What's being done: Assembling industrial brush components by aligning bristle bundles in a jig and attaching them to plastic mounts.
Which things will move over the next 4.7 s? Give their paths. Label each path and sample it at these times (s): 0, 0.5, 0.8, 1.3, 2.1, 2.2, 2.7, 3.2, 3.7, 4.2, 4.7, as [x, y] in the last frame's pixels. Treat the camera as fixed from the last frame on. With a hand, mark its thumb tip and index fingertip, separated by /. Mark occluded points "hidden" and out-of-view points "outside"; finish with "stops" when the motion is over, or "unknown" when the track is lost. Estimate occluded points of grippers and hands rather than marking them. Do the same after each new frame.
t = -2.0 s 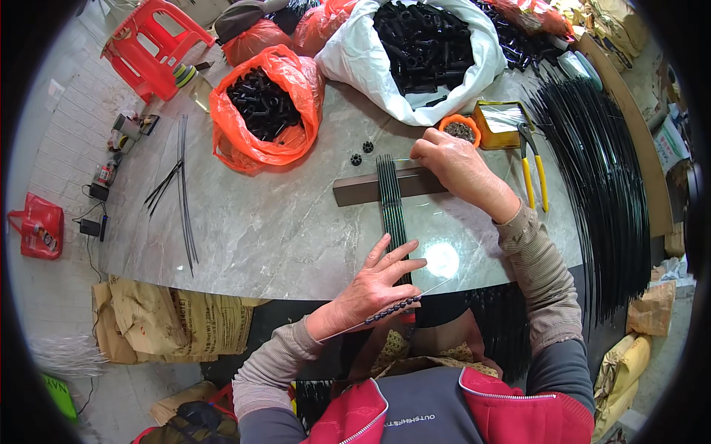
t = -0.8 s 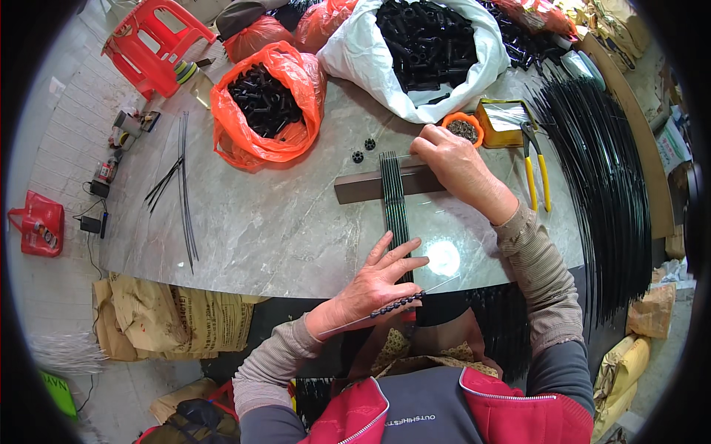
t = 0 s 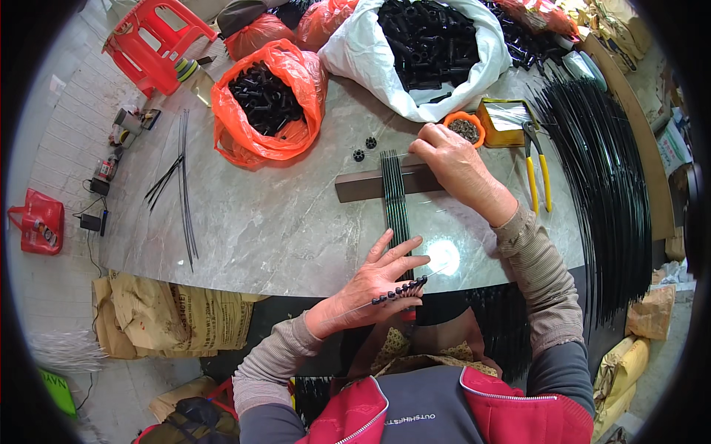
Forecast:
thin silver wire: [385, 299] [386, 298] [385, 299] [383, 300] [386, 296] [386, 296] [387, 295] [384, 285] [359, 283] [361, 282] [384, 276]
right hand: [427, 157]/[419, 149] [428, 159]/[420, 150] [427, 156]/[420, 149] [426, 155]/[420, 148] [424, 159]/[416, 151] [424, 160]/[415, 152] [421, 159]/[413, 152] [413, 160]/[404, 151] [512, 107]/[511, 108] [512, 112]/[512, 111] [516, 112]/[517, 111]

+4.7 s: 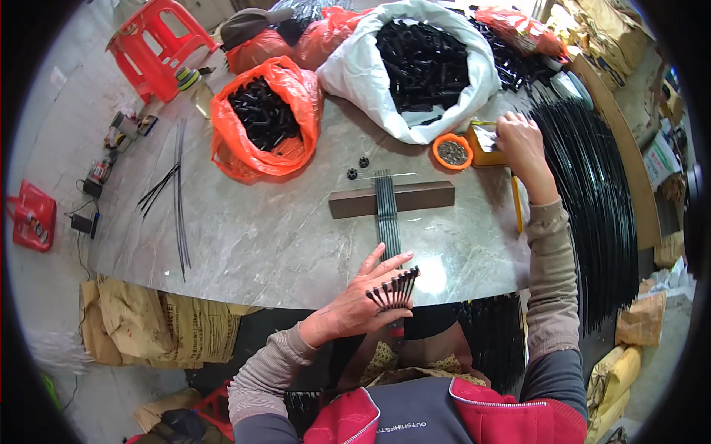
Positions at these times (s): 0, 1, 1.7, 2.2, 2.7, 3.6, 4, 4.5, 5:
thin silver wire: [487, 123] [403, 169] [403, 170] [392, 168] [395, 169] stops
thin silver wire: [374, 290] [379, 297] [376, 303] hidden hidden hidden [352, 301] stops
right hand: [503, 133]/[504, 133] [431, 168]/[426, 165] [430, 167]/[425, 165] [420, 173]/[416, 168] [418, 174]/[416, 170] [428, 170]/[424, 167] stops

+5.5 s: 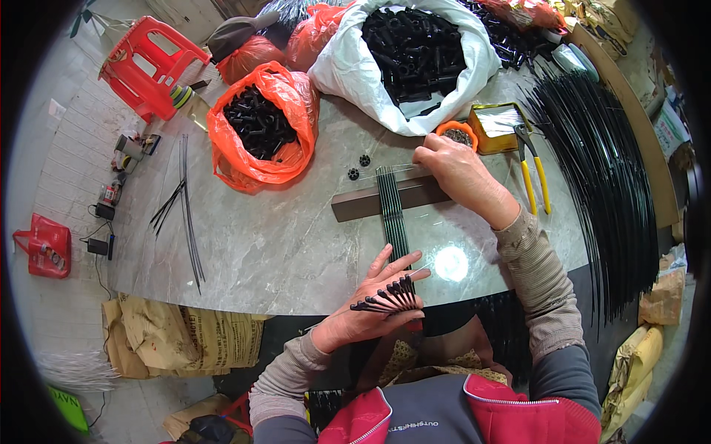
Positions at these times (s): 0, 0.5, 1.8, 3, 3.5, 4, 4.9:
right hand: [430, 164]/[425, 160] [429, 163]/[425, 160] [426, 168]/[422, 163] [427, 166]/[422, 160] [424, 166]/[421, 161] [423, 167]/[417, 162] [417, 167]/[406, 161]

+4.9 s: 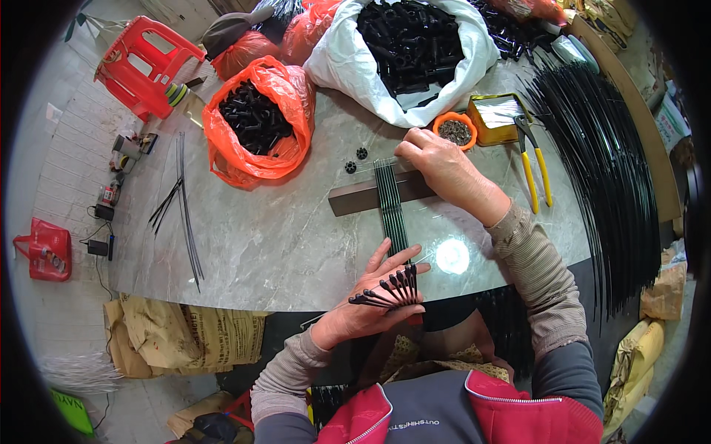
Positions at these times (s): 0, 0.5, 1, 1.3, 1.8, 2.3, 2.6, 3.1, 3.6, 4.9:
bundle of thin black rods: hidden [397, 238] [395, 240] [389, 265] [281, 369] [326, 364] [347, 370] [361, 317] [449, 330] [405, 327]
right hand: [415, 159]/[404, 152] [411, 162]/[388, 148] [389, 179]/[356, 174] [391, 189]/[357, 185] [423, 335]/[382, 340] [433, 364]/[430, 346] [447, 372]/[452, 359] [466, 330]/[464, 313] [471, 344]/[468, 328] [425, 360]/[421, 343]

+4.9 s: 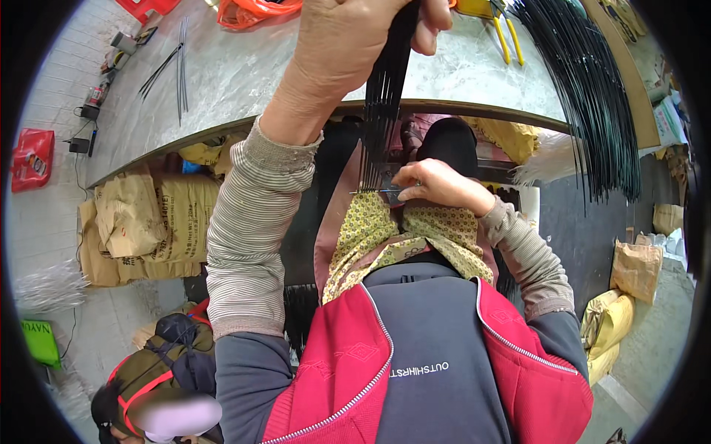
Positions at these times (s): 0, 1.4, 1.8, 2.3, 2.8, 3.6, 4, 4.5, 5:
bundle of thin black rods: [388, 78] [380, 118] [389, 135] [410, 156] [440, 204] [417, 145] stops
thin silver wire: hidden hidden [378, 121] [405, 148] [433, 201] [412, 132] stops
thin silver wire: hidden hidden [401, 106] [438, 139] [470, 199] [455, 131] [441, 128] [425, 125] [422, 124]
left hand: outside [390, 103]/[402, 101] [394, 119]/[409, 127] [422, 151]/[427, 164] [452, 210]/[454, 219] [426, 136]/[435, 152] [425, 135]/[435, 150] [428, 138]/[437, 150] [430, 142]/[436, 152]
right hand: [403, 200]/[399, 181] [394, 200]/[398, 196] [397, 228]/[398, 219] [405, 211]/[396, 207] [334, 175]/[337, 169] [477, 132]/[461, 114] [448, 134]/[449, 127] [440, 132]/[444, 123] [443, 130]/[447, 123]

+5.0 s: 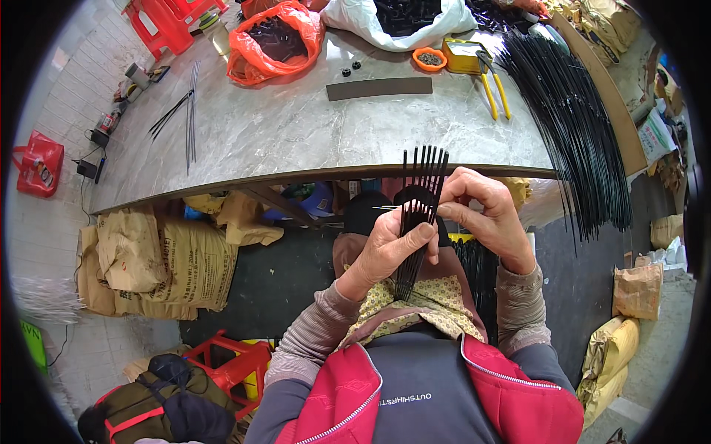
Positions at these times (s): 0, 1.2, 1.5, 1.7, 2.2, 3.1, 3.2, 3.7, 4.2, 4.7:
bundle of thin black rods: [416, 222] [403, 247] [398, 250] [397, 248] [395, 247] [404, 247] [404, 247] [408, 244] [400, 247] [401, 248]
thin silver wire: [409, 209] [412, 188] [404, 192] [397, 192] [404, 194] [406, 196] [406, 195] [408, 193] [400, 200] [412, 197]
thin silver wire: [420, 205] [422, 182] [413, 185] stops
left hand: [427, 224]/[433, 231] [401, 212]/[415, 210] [411, 222]/[417, 220] [411, 224]/[416, 224] [410, 207]/[425, 225] [415, 226]/[427, 241] [416, 227]/[427, 241] [414, 222]/[426, 239] [408, 247]/[413, 238] [415, 233]/[418, 244]
right hand: [441, 211]/[444, 203] [403, 305]/[393, 225] [437, 223]/[424, 226] [435, 206]/[428, 197] [444, 190]/[427, 186] [435, 204]/[425, 196] [435, 202]/[426, 195] [435, 200]/[429, 197] [434, 202]/[429, 205] [409, 216]/[398, 220]

